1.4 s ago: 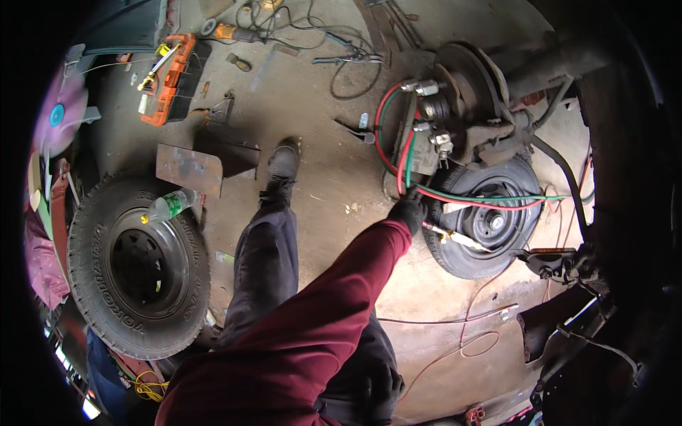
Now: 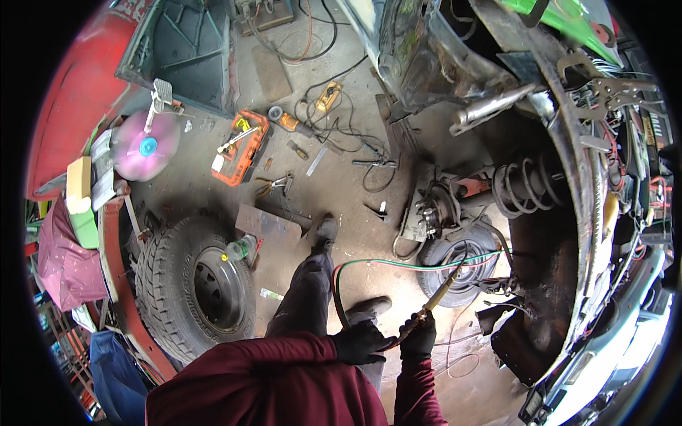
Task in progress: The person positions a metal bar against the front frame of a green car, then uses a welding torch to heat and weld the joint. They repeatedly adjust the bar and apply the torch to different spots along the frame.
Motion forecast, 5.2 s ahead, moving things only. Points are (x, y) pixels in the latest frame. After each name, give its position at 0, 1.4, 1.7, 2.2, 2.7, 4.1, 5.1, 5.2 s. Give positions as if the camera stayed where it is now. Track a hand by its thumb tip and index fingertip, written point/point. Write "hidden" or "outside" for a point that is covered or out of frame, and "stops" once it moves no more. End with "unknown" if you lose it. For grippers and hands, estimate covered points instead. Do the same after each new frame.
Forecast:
brass welding torch with red and green hoses: (435, 299) (395, 363) (409, 377) (419, 331) (439, 285) (441, 272) (588, 310) (576, 300)
small orange lighter: hidden outside outside outside outside hidden (587, 319) (588, 318)
left hand: (383, 357)/(393, 339) (369, 261)/(354, 268) (377, 259)/(374, 269) (365, 190)/(363, 196) outside outside (585, 236)/(555, 243) (587, 231)/(560, 242)
right hand: (432, 312)/(422, 312) (401, 400)/(412, 389) (413, 411)/(420, 403) (427, 375)/(436, 366) (435, 338)/(449, 327) (435, 338)/(447, 326) (512, 412)/(565, 350) (487, 402)/(538, 356)

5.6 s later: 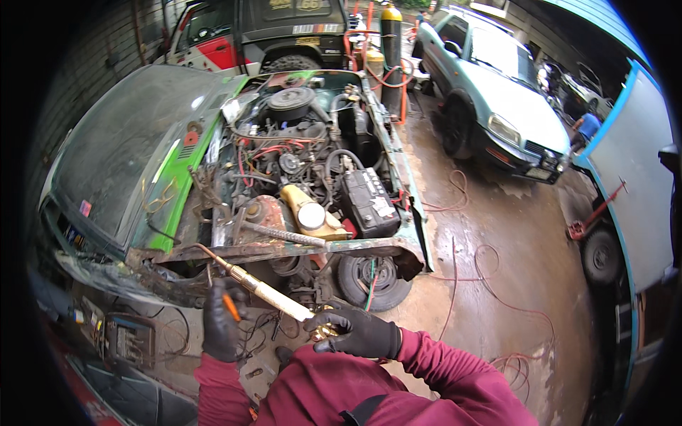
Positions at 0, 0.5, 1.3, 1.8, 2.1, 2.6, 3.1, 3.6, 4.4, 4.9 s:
brass welding torch with red and green hoses: (277, 299) (282, 308) (284, 324) (291, 324) (288, 326) (282, 321) (273, 318) (284, 318) (287, 326) (288, 328)
small orange lighter: (231, 307) (194, 298) (183, 282) (201, 305) hidden hidden hidden (242, 324) (229, 332) hidden
left hand: (212, 284)/(232, 285) (176, 287)/(189, 282) (165, 265)/(178, 260) (174, 292)/(188, 289) (179, 300)/(194, 306) (211, 314)/(218, 312) (263, 314)/(273, 318) (221, 306)/(238, 305) (237, 325)/(250, 325) (277, 327)/(282, 333)
right hand: (319, 351)/(308, 329) (328, 358)/(318, 341) (329, 365)/(316, 355) (339, 360)/(326, 354) (335, 359)/(322, 354) (325, 352)/(314, 349) (312, 358)/(304, 335) (334, 359)/(323, 347) (333, 358)/(327, 351) (328, 339)/(325, 334)

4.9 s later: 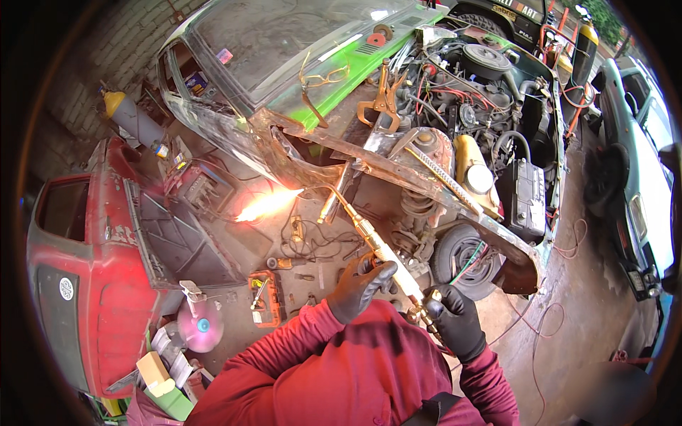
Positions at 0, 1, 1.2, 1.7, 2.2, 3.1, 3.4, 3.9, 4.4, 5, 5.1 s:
brass welding torch with red and green hoses: (396, 269) (409, 259) (410, 259) (409, 260) (409, 261) (412, 260) (413, 261) (423, 276) (437, 266) (399, 252) (401, 254)
small orange lighter: hidden hidden hidden hidden hidden hidden hidden (328, 203) (379, 248) hidden hidden
left hand: (390, 265)/(389, 272) (425, 324)/(440, 294) (420, 324)/(436, 299) (418, 321)/(437, 302) (416, 316)/(440, 301) (415, 318)/(440, 304) (417, 320)/(439, 302) (317, 177)/(339, 191) (398, 264)/(402, 254) (331, 314)/(367, 304) (329, 315)/(362, 306)
right hand: (428, 304)/(425, 297) (445, 297)/(435, 297) (446, 298)/(436, 296) (445, 298)/(435, 298) (447, 298)/(436, 296) (448, 296)/(435, 297) (446, 297)/(435, 297) (458, 314)/(449, 311) (461, 309)/(450, 308) (383, 315)/(386, 314) (380, 317)/(383, 316)

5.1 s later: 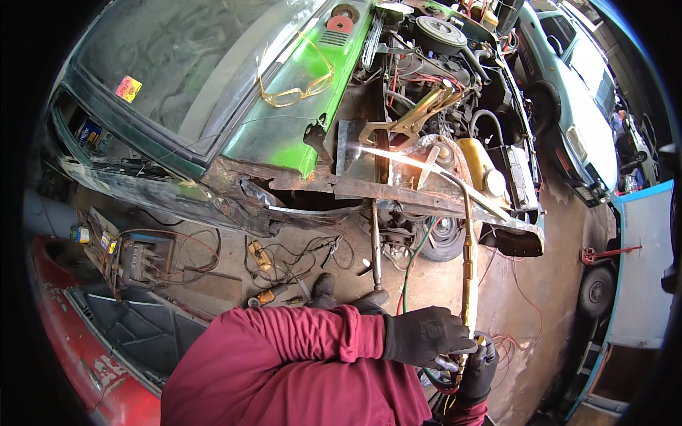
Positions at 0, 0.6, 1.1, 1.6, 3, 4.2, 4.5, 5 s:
brass welding torch with red and green hoses: (470, 285) (467, 300) (490, 305) (519, 307) (518, 289) (537, 261) (538, 261) (538, 249)
small orange lighter: hidden hidden (340, 245) (270, 127) (264, 134) (264, 134) (264, 134) hidden
hammer with ribbed rebar handle: (467, 189) (467, 189) (467, 189) (467, 189) (448, 172) (402, 59) (367, 67) (358, 77)
left hand: (447, 366)/(472, 346) (440, 368)/(461, 352) (347, 252)/(349, 237) (272, 145)/(263, 122) (419, 150)/(391, 140) (381, 20)/(360, 8) (364, 38)/(350, 24) (347, 87)/(355, 76)
right hand: (483, 344)/(470, 337) (474, 355)/(461, 344) (492, 362)/(475, 350) (513, 360)/(494, 355) (517, 334)/(503, 323) (522, 311)/(516, 304) (525, 309)/(516, 304) (514, 307)/(513, 302)

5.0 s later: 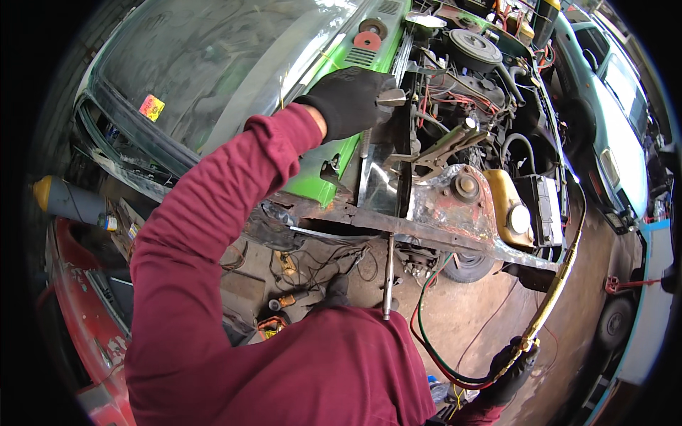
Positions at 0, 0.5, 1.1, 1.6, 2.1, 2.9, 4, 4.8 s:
brass welding torch with red and green hoses: (554, 290) (563, 284) (576, 211) (448, 169) (427, 162) (420, 149) (407, 172) (402, 170)
hammer with ribbed rebar handle: (382, 104) (394, 107) (405, 108) (397, 106) stops
left hand: (371, 114)/(379, 102) (379, 120)/(386, 108) (388, 123)/(388, 98) stops
right hand: (521, 346)/(521, 341) (548, 345)/(536, 335) (596, 311)/(595, 295) (504, 230)/(507, 213) (466, 195)/(472, 177) (456, 169)/(461, 153) (443, 197)/(448, 173) (434, 200)/(444, 183)

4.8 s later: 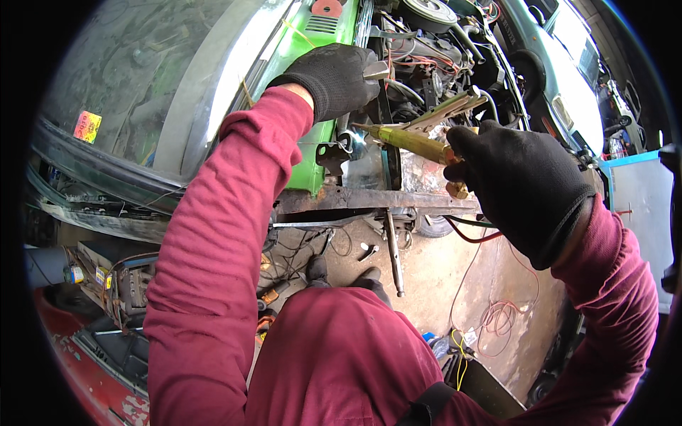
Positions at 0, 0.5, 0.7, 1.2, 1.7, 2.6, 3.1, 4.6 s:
brass welding torch with red and green hoses: (416, 144) (409, 121) (407, 115) (408, 121) (409, 119) (405, 115) (410, 119) (406, 113)
left hand: (373, 88)/(363, 69) (374, 88)/(362, 70) (376, 86)/(353, 64) (377, 84)/(351, 63) (376, 87)/(351, 65) (375, 86)/(355, 64) (376, 86)/(362, 66) (379, 80)/(367, 66)
right hand: (456, 173)/(463, 155) (448, 143)/(453, 127) (442, 133)/(446, 118) (450, 133)/(448, 120) (450, 127)/(445, 114) (441, 125)/(443, 118) (451, 130)/(452, 117) (449, 113)/(438, 83)

